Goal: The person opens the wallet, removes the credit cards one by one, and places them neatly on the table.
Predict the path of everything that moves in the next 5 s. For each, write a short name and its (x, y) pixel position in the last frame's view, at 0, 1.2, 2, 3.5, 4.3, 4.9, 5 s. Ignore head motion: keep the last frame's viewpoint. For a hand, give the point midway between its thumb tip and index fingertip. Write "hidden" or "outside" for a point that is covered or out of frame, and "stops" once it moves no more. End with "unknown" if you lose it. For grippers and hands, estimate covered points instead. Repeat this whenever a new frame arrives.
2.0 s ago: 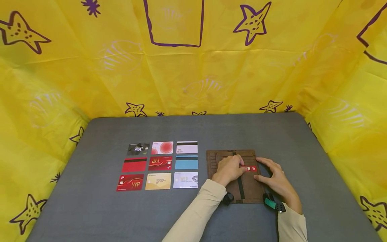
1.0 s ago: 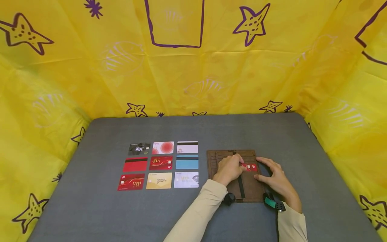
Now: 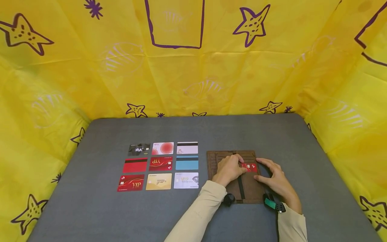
red VIP card: (249, 168) (249, 166) (248, 165) (246, 163) (242, 158) (238, 160) (236, 161)
left hand: (244, 168) (243, 166) (243, 162) (240, 159) (232, 153) (228, 160) (227, 161)

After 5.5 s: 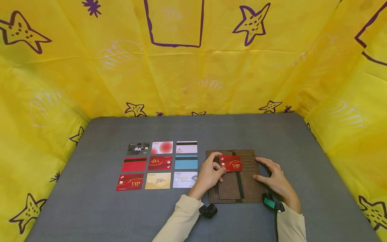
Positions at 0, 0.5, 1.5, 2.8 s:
red VIP card: (230, 163) (223, 167) (206, 184) (185, 199)
left hand: (223, 163) (215, 167) (197, 185) (176, 200)

